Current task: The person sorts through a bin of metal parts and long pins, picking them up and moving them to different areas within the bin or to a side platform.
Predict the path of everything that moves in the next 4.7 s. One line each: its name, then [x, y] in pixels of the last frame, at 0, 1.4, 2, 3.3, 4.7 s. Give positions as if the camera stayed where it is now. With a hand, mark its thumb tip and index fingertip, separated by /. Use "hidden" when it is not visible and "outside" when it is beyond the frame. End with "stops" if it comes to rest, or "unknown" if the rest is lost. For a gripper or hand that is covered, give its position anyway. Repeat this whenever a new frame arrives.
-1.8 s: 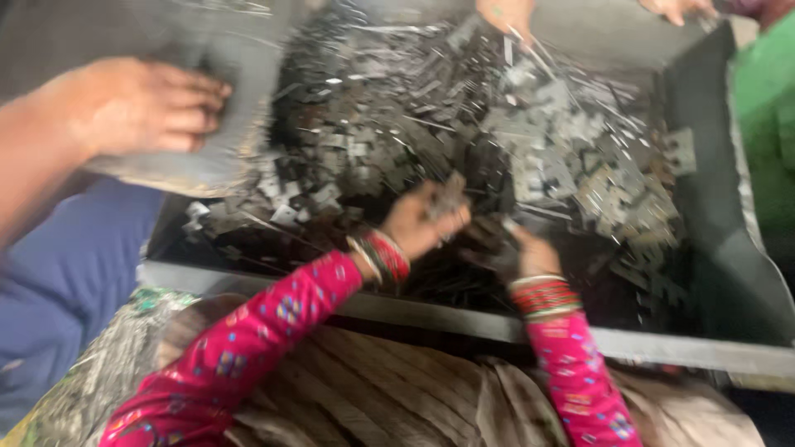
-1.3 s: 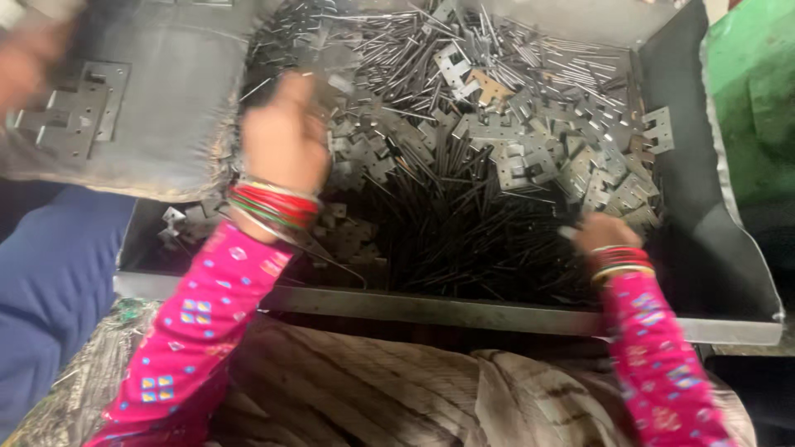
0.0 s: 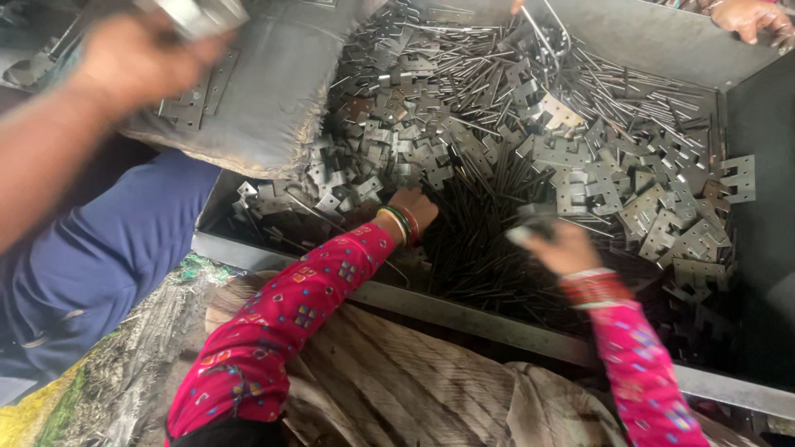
tarnished steel hinge: [406, 178] [455, 96] [271, 65] stops
shiny notched hinge leaf: hidden hidden hidden [434, 168] [400, 126]
dark notched hinge leaf: hidden hidden hidden [624, 260] [650, 250]
left hand: [423, 222]/[423, 218] [407, 130]/[415, 113] [404, 168]/[394, 166] [449, 148]/[445, 148] [406, 167]/[399, 163]
right hand: [521, 239]/[532, 230] [560, 258]/[572, 239] [612, 297]/[610, 283] [640, 227]/[625, 229] [637, 263]/[665, 260]

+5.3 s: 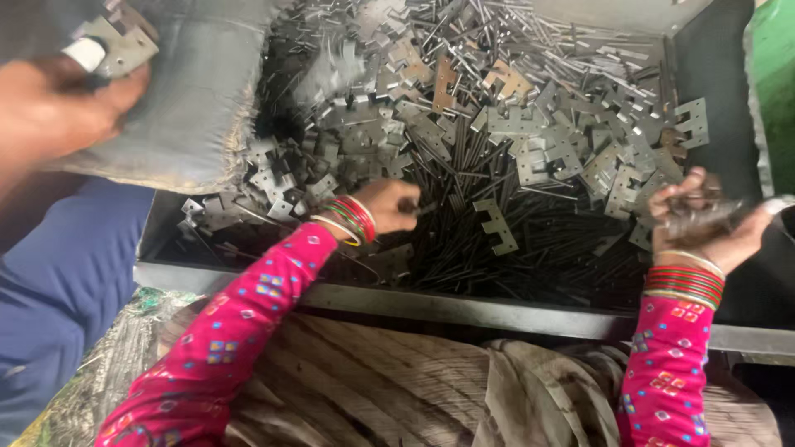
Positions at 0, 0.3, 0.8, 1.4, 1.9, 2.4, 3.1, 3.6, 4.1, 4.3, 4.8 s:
steel hinge leaf with holes: hidden [419, 190] [390, 152] [408, 156] [310, 44] [171, 86] stops
steel hinge leaf with holes: hidden hidden hidden hidden hidden hidden [410, 189] [411, 157] [424, 170] [279, 45] [193, 70]
notched steel hinge plate: [698, 221] [542, 174] [530, 161] [521, 181] hidden hidden hidden hidden hidden hidden hidden
steel hinge pin: hidden hidden hidden hidden hidden hidden hidden [520, 179] [461, 194] hidden hidden
left hand: [410, 224]/[410, 215] [423, 197]/[421, 180] [386, 147]/[386, 138] [406, 151]/[405, 149] [294, 101]/[288, 78] [350, 135]/[347, 125] [410, 195]/[402, 180] [403, 159]/[408, 154] [410, 188]/[415, 168] [267, 97]/[260, 73] [181, 44]/[139, 13]
right hand: [757, 186]/[705, 176] [535, 166]/[537, 180] [509, 164]/[530, 176] [537, 146]/[518, 149] [468, 207]/[481, 185] [500, 210]/[507, 200] [465, 193]/[494, 196] [539, 153]/[531, 156] [458, 198]/[451, 189] [525, 199]/[525, 170] [528, 180]/[541, 163]

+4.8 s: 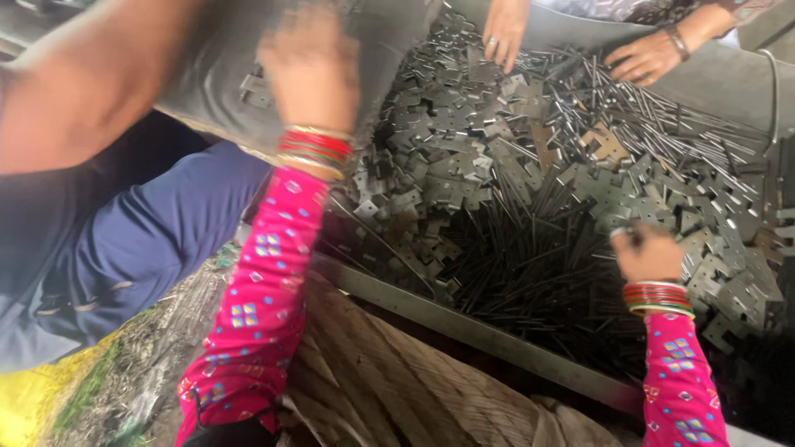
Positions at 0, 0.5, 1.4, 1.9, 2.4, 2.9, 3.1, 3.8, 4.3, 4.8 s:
steel hinge leaf with holes: [343, 67] [264, 72] stops
steel hinge leaf with holes: hidden [458, 165] [490, 162] [506, 195] [398, 42] [271, 58] [233, 63] stops
steel hinge leaf with holes: hidden hidden hidden hidden hidden hidden hidden [467, 137] [486, 136] [496, 175]
notched steel hinge plate: [629, 231] [693, 273] [602, 246] [593, 218] hidden hidden hidden hidden hidden hidden
notched steel hinge plate: hidden hidden hidden hidden hidden [603, 225] [683, 192] [653, 205] [637, 213] [584, 191]
long bent metal rod: [388, 248] hidden hidden hidden [254, 217] hidden hidden hidden hidden hidden
left hand: [345, 45]/[324, 15] [463, 207]/[472, 183] [476, 175]/[472, 150] [490, 207]/[496, 187] [378, 85]/[382, 64] [299, 36]/[296, 33] [436, 136]/[435, 135] [469, 147]/[474, 137] [459, 154]/[475, 127] [484, 174]/[488, 161]
right hand: [608, 238]/[626, 225] [710, 260]/[693, 242] [619, 218]/[595, 217] [577, 238]/[599, 225] [608, 217]/[622, 212] [642, 228]/[642, 220] [697, 238]/[698, 215] [544, 234]/[560, 223] [616, 210]/[622, 205] [561, 205]/[571, 207]

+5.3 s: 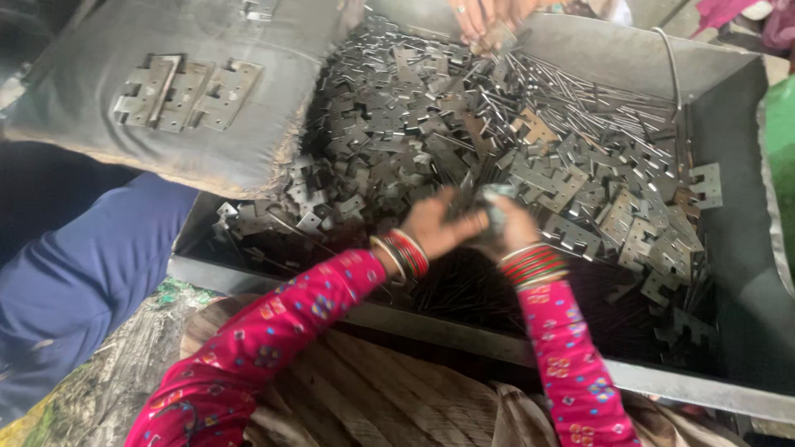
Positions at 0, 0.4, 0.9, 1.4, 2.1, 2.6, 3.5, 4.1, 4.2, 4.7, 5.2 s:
steel hinge leaf with holes: [465, 205] [437, 173] [280, 135] [89, 89] hidden hidden hidden hidden hidden hidden hidden
steel hinge leaf with holes: hidden hidden hidden hidden [399, 178] [400, 128] [314, 76] [97, 87] [97, 87] hidden hidden
notched steel hinge plate: hidden hidden hidden [516, 222] [509, 209] [564, 197] hidden hidden hidden hidden hidden
left hand: [474, 220]/[460, 196] [425, 195]/[424, 175] [124, 38]/[125, 41] [370, 118]/[368, 116] [399, 170]/[389, 167] [397, 143]/[393, 115] [323, 115]/[328, 103] [382, 200]/[372, 185] [367, 235]/[362, 218] [348, 225]/[344, 223] [375, 204]/[374, 198]
right hand: [493, 193]/[472, 200] [539, 229]/[549, 220] [549, 217]/[568, 205] [563, 200]/[549, 207] [490, 215]/[496, 214] [536, 197]/[540, 199] [465, 280]/[461, 265] [451, 292]/[455, 270] [450, 291]/[457, 271] [454, 285]/[466, 266] [449, 230]/[471, 206]

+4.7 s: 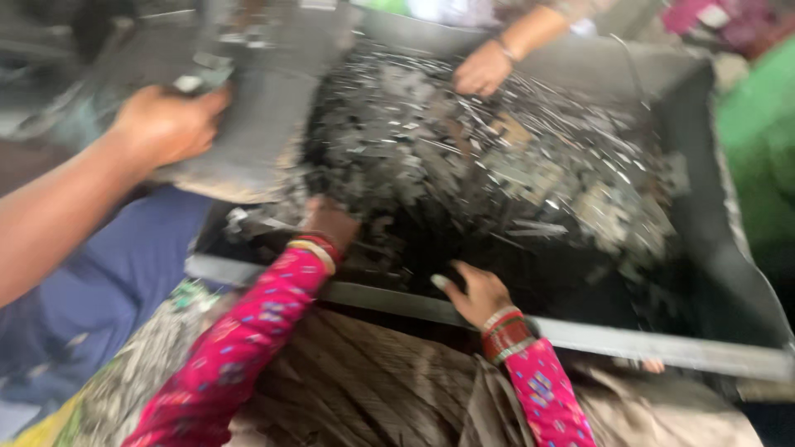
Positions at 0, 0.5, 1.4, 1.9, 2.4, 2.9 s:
long bent metal rod: hidden hidden hidden [616, 253] [586, 199] hidden
left hand: [340, 229]/[336, 228] [363, 206]/[361, 201] [414, 274]/[395, 270] [404, 268]/[392, 269] [405, 267]/[387, 268] [398, 266]/[381, 266]
right hand: [442, 281]/[453, 263] [434, 229]/[455, 206] [628, 217]/[653, 221] [585, 195]/[609, 194] [520, 170]/[532, 164] [516, 155]/[529, 144]

